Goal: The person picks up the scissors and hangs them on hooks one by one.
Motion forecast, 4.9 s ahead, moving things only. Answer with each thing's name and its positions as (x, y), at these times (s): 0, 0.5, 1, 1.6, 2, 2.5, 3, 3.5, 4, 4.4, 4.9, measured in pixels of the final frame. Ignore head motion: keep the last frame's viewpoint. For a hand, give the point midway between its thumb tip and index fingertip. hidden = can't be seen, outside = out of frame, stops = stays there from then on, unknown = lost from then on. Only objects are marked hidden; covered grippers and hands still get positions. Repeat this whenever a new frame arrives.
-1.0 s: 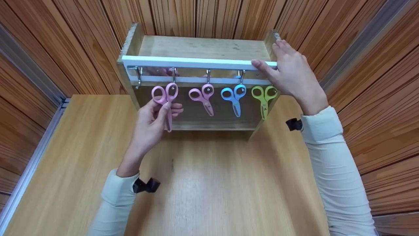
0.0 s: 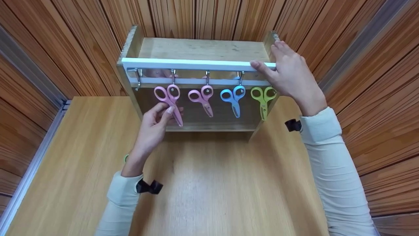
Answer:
mint green scissors: hidden hidden hidden (132, 168) (132, 168) (132, 168) (132, 168) (133, 165) (132, 163) (133, 160) (134, 151)
left hand: (178, 107) (172, 118) (162, 135) (142, 150) (136, 157) (134, 162) (133, 163) (133, 164) (132, 164) (135, 166) (139, 154)

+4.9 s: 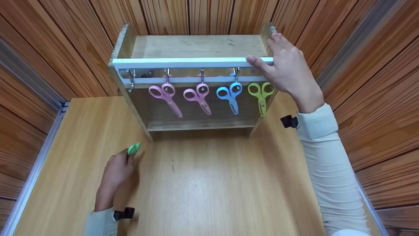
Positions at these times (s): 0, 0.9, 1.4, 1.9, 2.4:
mint green scissors: (132, 153) (135, 128) (131, 110) (131, 105) (134, 104)
left hand: (137, 156) (141, 127) (140, 108) (138, 103) (140, 103)

